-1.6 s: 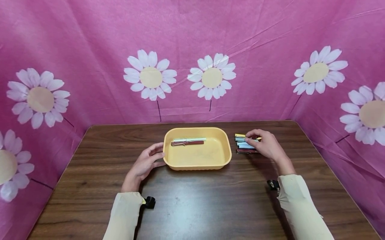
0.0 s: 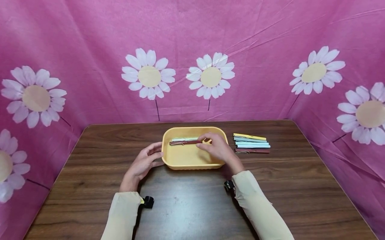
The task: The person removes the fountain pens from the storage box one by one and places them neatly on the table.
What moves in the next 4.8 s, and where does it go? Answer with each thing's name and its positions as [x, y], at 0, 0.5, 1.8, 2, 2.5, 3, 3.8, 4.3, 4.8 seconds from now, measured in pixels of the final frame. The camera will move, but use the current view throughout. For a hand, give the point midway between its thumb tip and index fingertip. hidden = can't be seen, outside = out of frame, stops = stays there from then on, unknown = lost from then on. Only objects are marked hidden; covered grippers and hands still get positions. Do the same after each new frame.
dark red fountain pen: [186, 143] [186, 143] [187, 143] [187, 145] [187, 147] [188, 143] [197, 140] [207, 138] [216, 138]
right hand: [201, 144] [194, 145] [193, 149] [194, 150] [194, 150] [195, 145] [207, 141] [216, 139] [225, 138]

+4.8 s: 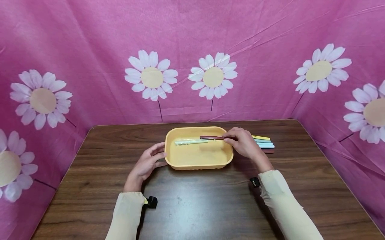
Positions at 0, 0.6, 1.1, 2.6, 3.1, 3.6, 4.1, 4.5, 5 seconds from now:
dark red fountain pen: [218, 138] [227, 139] [233, 140] [254, 148] [258, 152] [257, 153] [258, 154] stops
right hand: [227, 139] [238, 141] [244, 142] [264, 151] [268, 155] [269, 156] [270, 156] [267, 151] [257, 144]

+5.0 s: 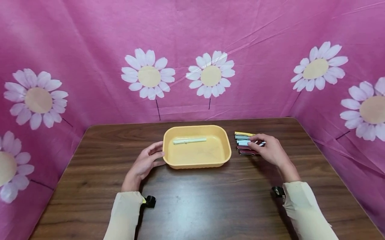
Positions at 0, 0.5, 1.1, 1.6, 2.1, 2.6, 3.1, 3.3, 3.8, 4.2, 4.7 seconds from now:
right hand: [254, 143] [231, 137] [211, 136] [204, 137] [198, 139] [191, 140] [189, 143] stops

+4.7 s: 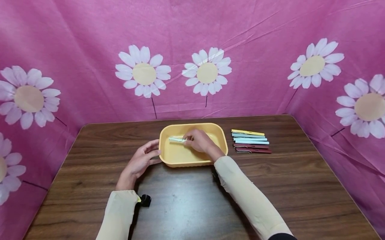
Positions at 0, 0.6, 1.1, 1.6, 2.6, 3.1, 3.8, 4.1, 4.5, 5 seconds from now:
pale green fountain pen: [185, 141] [187, 137] [192, 135] [201, 134] [220, 135] [229, 138] [238, 142] [243, 142] [247, 146] [251, 150]
right hand: [186, 143] [189, 139] [195, 137] [204, 135] [224, 136] [233, 139] [241, 143] [247, 143] [251, 146] [255, 151]

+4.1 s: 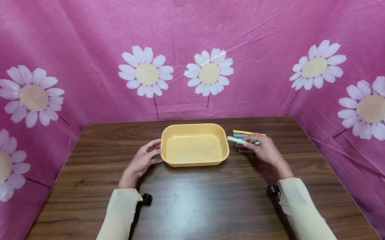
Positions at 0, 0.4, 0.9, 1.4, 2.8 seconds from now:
pale green fountain pen: [244, 143] [249, 146] [252, 151] [255, 153] hidden
right hand: [248, 143] [253, 147] [256, 152] [259, 154] unknown

